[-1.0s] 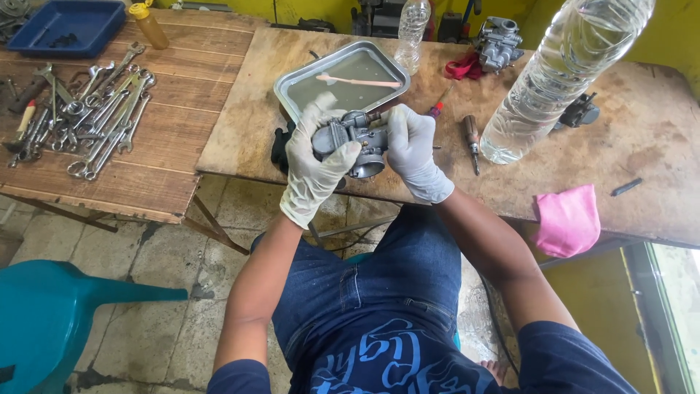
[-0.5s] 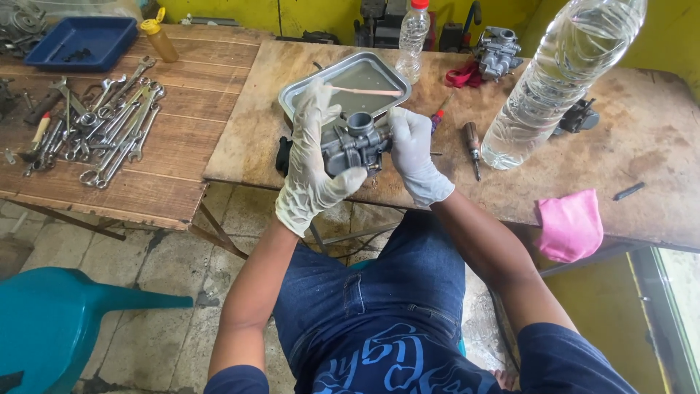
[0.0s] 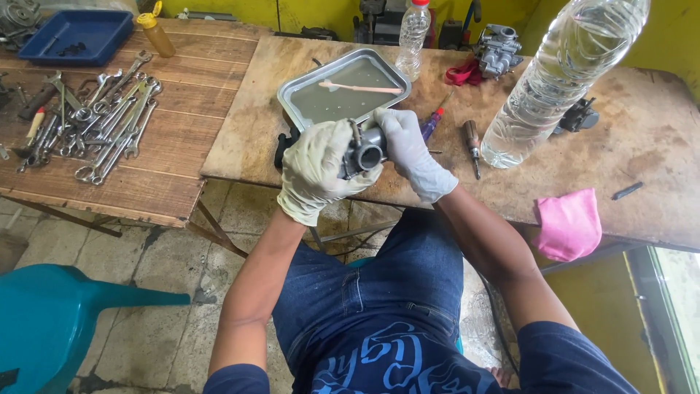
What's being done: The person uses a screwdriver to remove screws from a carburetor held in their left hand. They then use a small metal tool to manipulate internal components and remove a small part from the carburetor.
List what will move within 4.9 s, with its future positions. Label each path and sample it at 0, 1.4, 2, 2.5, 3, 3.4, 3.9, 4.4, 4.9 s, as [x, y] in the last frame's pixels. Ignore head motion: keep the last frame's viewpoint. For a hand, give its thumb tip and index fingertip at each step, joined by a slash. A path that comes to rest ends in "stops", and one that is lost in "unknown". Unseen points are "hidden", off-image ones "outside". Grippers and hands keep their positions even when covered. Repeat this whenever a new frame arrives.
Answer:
grey metal carburetor: [359, 150] [347, 81] [333, 51] [335, 53] [325, 55] [329, 58] [326, 66] [330, 70] [329, 62]
left hand: [377, 171]/[349, 121] [319, 63]/[307, 39] [304, 25]/[321, 30] [314, 38]/[319, 25] [296, 39]/[310, 41] [295, 41]/[311, 44] [293, 47]/[312, 53] [300, 58]/[307, 64] [298, 48]/[305, 50]
right hand: [372, 112]/[365, 127] [378, 49]/[363, 74] [364, 20]/[350, 39] [359, 16]/[354, 39] [356, 25]/[346, 34] [366, 33]/[354, 33] [355, 44]/[343, 42] [357, 37]/[341, 57] [345, 37]/[328, 40]

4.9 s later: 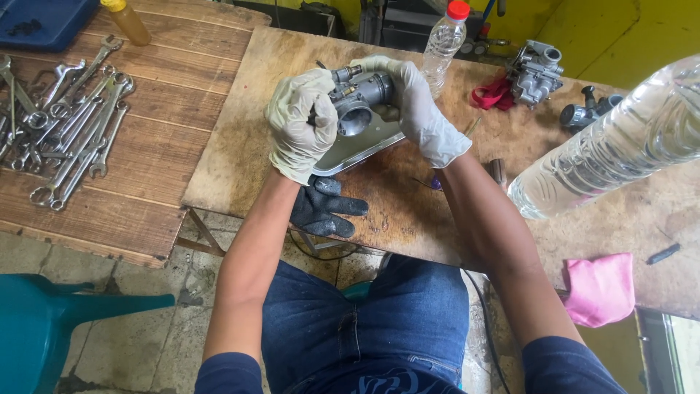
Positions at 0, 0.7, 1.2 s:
grey metal carburetor: [352, 103] [340, 109] [342, 114]
left hand: [317, 95]/[325, 93] [299, 92]/[319, 92] [302, 109]/[316, 100]
right hand: [373, 68]/[350, 66] [379, 79]/[367, 85] [383, 73]/[366, 90]

